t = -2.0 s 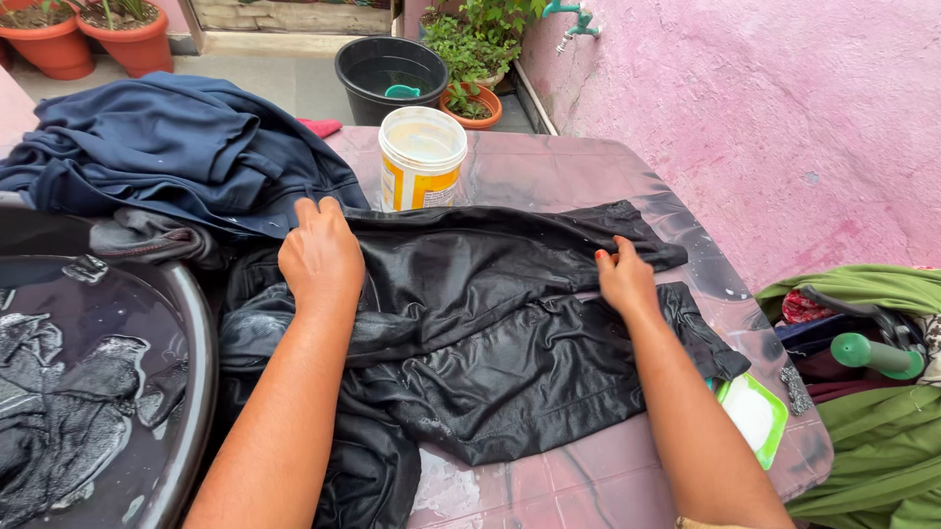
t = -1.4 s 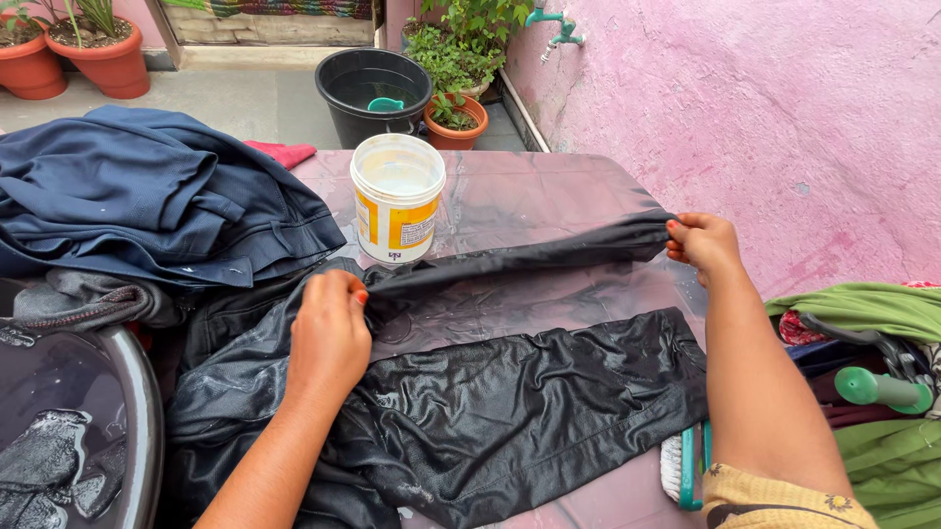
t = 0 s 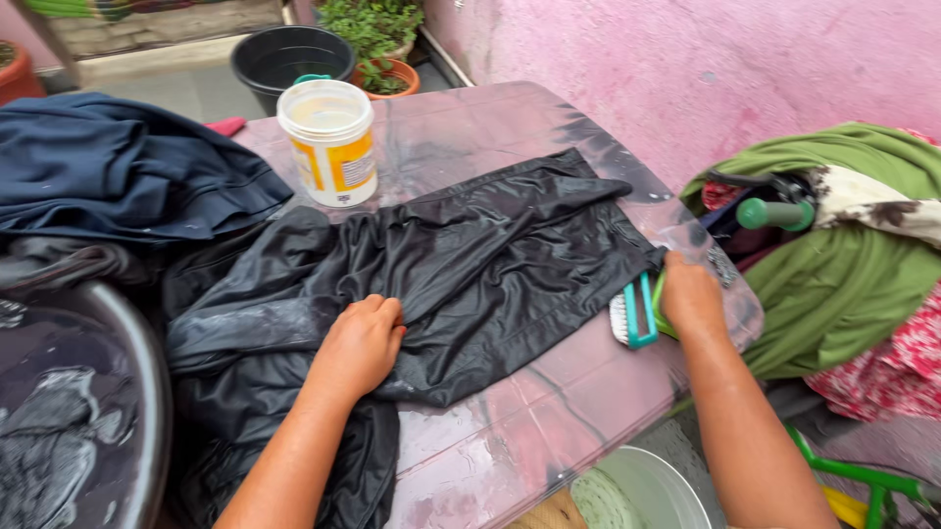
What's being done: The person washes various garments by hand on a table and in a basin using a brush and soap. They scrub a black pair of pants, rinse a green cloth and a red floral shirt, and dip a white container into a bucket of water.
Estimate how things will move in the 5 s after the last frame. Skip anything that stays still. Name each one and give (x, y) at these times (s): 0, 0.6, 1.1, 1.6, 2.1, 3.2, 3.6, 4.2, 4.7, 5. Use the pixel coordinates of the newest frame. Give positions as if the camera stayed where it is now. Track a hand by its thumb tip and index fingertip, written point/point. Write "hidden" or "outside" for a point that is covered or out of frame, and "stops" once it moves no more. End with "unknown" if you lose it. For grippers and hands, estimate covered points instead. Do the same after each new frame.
black pants: (404, 301) (399, 290) (399, 290) (399, 290) (384, 278) (365, 270) (388, 270) (392, 275) (355, 274) (377, 271)
white plastic container with yellow label: (329, 144) (336, 129) (397, 153) (372, 134) (337, 147) stops
white soap bar: hidden (445, 251) (453, 255) (454, 249) hidden (396, 263) (462, 277) (425, 331) (378, 277) (550, 184)
left hand: (399, 325)/(391, 319) (359, 164)/(302, 106) (401, 189)/(378, 169) (391, 146)/(360, 135) (410, 323)/(367, 267) (409, 341)/(350, 282) (423, 386)/(384, 289) (418, 401)/(385, 295) (418, 404)/(370, 295) (421, 403)/(369, 292)
right hand: (674, 276)/(670, 262) (432, 248)/(441, 243) (455, 228)/(465, 216) (466, 218)/(465, 213) (439, 261)/(432, 250) (391, 263)/(391, 247) (445, 291)/(451, 275) (413, 362)/(415, 320) (397, 282)/(396, 268) (530, 180)/(546, 165)

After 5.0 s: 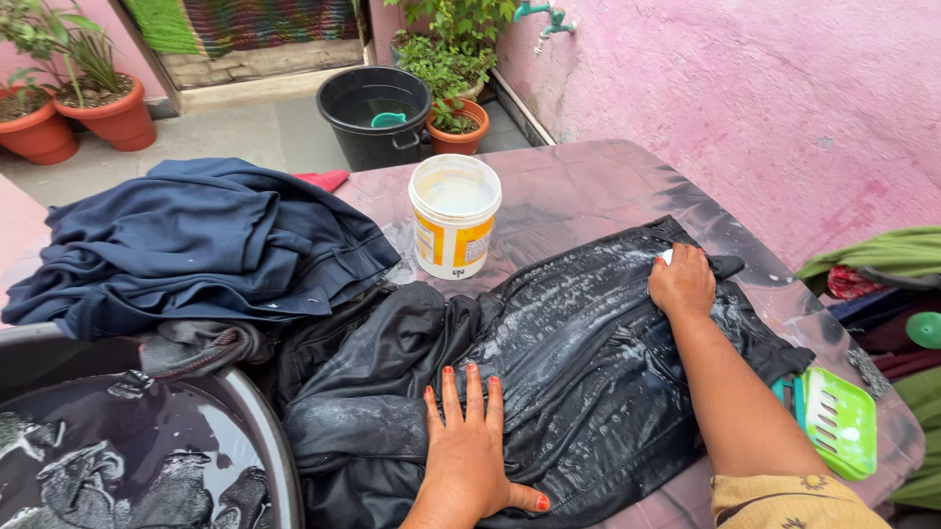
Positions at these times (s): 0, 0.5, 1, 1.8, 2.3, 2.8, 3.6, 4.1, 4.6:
black pants: (493, 353) (503, 357) (510, 361) (508, 361) (512, 363) (489, 376) (507, 362) (505, 371) (505, 373)
white soap bar: (666, 259) (516, 335) (792, 385) (859, 399) stops
teal scrub brush: (790, 397) (790, 397) (790, 397) (790, 397) (796, 417) (751, 453) (570, 439) (619, 367) (688, 318)
left hand: (545, 514)/(484, 377) (541, 506)/(483, 373) (547, 503)/(496, 384) (542, 519)/(517, 390) (551, 521)/(516, 394) (572, 522)/(535, 405) outside/(512, 412) stops
right hand: (643, 253)/(660, 237) (523, 345)/(509, 312) (809, 340)/(791, 357) (575, 423)/(615, 374) (765, 406)/(791, 388) (730, 479)/(732, 411) (588, 491)/(562, 456) (624, 413)/(608, 383) (674, 347)/(676, 323)

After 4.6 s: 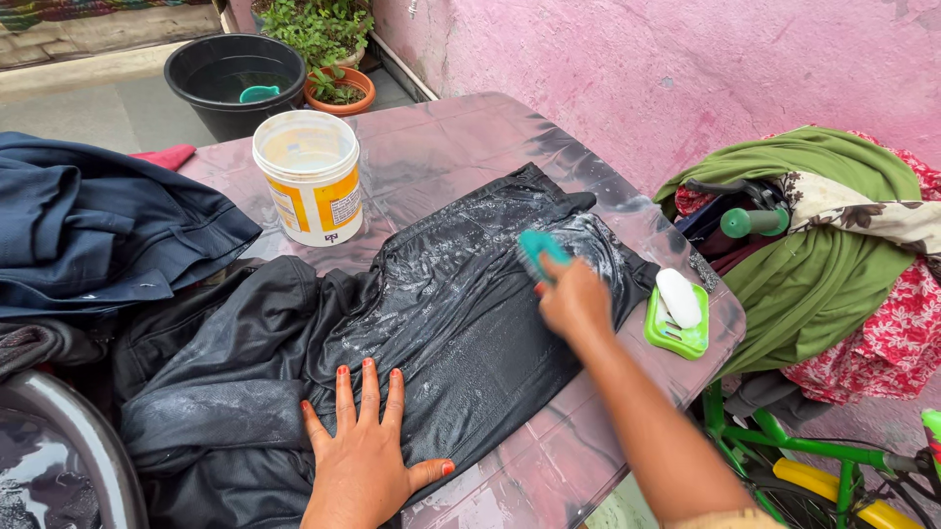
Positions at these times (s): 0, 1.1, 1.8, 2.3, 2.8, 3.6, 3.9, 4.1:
teal scrub brush: (543, 256) (417, 286) (345, 319) (371, 322) (455, 273) (570, 298) (584, 260) (558, 269)
left hand: (454, 474)/(391, 376) (457, 482)/(391, 386) (421, 439)/(399, 378) (475, 465)/(400, 356) (465, 475)/(393, 379) (461, 473)/(396, 380) (456, 451)/(398, 367) (541, 295)/(513, 245)
right hand: (542, 286)/(542, 264) (453, 329)/(432, 311) (399, 364)/(373, 340) (420, 372)/(395, 347) (475, 322)/(465, 296) (564, 333)/(556, 304) (568, 282)/(573, 250) (534, 307)/(528, 278)

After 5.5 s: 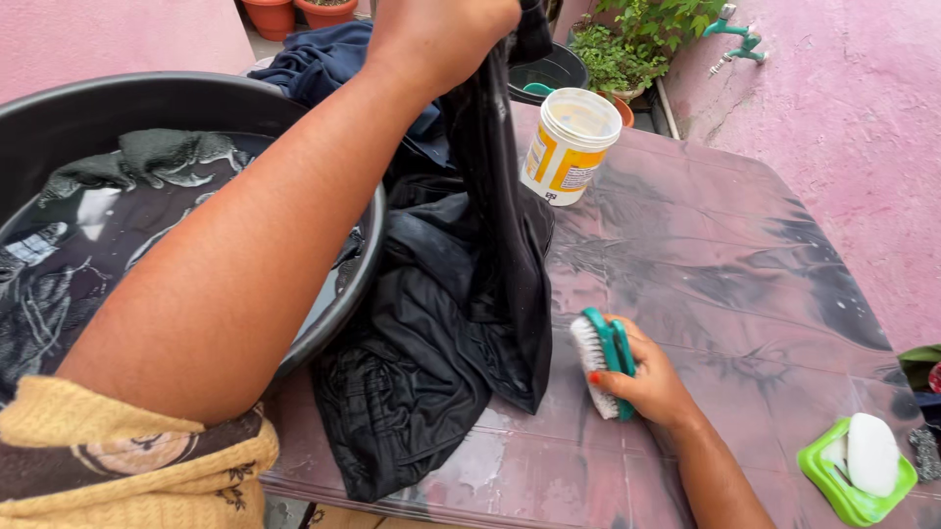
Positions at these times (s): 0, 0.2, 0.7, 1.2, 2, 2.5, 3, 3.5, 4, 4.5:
black pants: (485, 264) (442, 271) (391, 263) (604, 232) (589, 274) (601, 283) (615, 272) (602, 266) (612, 280) (610, 284)
teal scrub brush: (604, 363) (520, 337) (430, 257) (799, 121) (591, 313) (671, 324) (696, 240) (697, 216) (700, 250) (470, 331)
left hand: (509, 15)/(491, 5) (411, 41)/outside (397, 85)/(401, 13) (616, 42)/outside (431, 257)/(403, 233) (451, 262)/(442, 211) (505, 327)/(512, 280) (484, 288)/(479, 284) (492, 397)/(489, 390) (446, 415)/(440, 334)
right hand: (598, 377)/(593, 346) (518, 345)/(516, 321) (430, 273)/(428, 261) (794, 180)/(852, 152) (594, 346)/(596, 321) (663, 330)/(675, 321) (685, 246)/(714, 252) (689, 247)/(726, 242) (695, 293)/(741, 244) (499, 387)/(484, 337)

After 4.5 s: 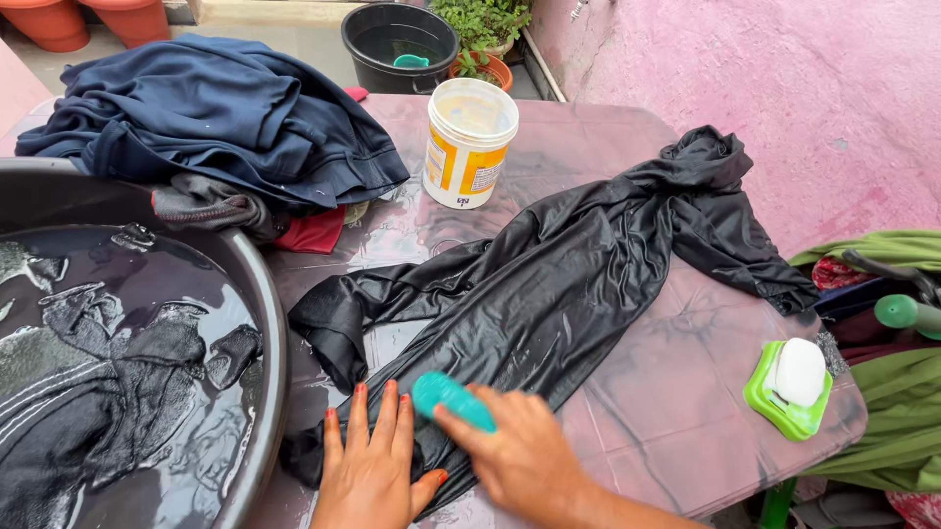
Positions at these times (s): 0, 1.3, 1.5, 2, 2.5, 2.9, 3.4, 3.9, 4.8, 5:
black pants: (566, 279) (553, 276) (546, 264) (567, 334) (546, 321) (567, 315) (561, 315) (571, 305) (567, 313) (552, 310)
teal scrub brush: (453, 403) (634, 204) (653, 194) (719, 312) (716, 318) (716, 318) (716, 318) (716, 318) (403, 328) (306, 355)
left hand: (442, 473)/(407, 386) (454, 463)/(414, 379) (540, 419)/(542, 360) (579, 473)/(596, 460) (342, 290)/(321, 257) (365, 303)/(363, 284) (340, 291)/(314, 237) (410, 347)/(382, 343) (371, 375)/(342, 346) (364, 389)/(323, 350)
right hand: (489, 426)/(459, 382) (625, 214)/(636, 193) (640, 209)/(662, 184) (697, 320)/(724, 291) (636, 231)/(632, 203) (721, 190)/(718, 175) (584, 217)/(587, 178) (575, 316)/(560, 303) (452, 339)/(440, 294) (332, 361)/(321, 305)

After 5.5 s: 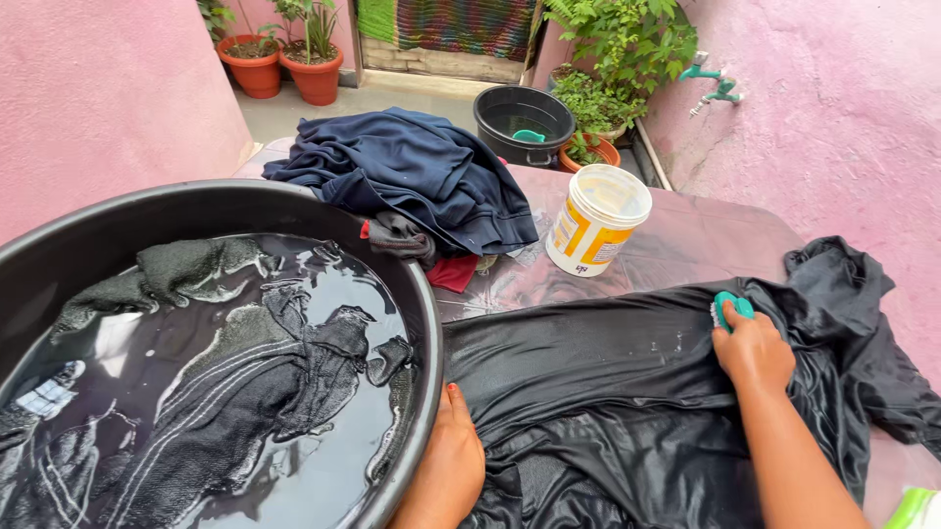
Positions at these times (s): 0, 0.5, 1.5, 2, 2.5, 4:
black pants: (676, 389) (661, 396) (666, 403) (755, 412) (689, 344) (626, 343)
teal scrub brush: (731, 310) (709, 313) (832, 373) (923, 375) (864, 376) (787, 334)
left hand: (465, 426)/(446, 385) (468, 431)/(453, 387) (651, 331)/(610, 281) (733, 445)/(703, 407) (535, 391)/(534, 332) (554, 432)/(550, 389)
right hand: (698, 326)/(706, 296) (685, 336)/(688, 312) (830, 362)/(834, 338) (924, 365)/outside (843, 364)/(869, 345) (744, 372)/(756, 344)

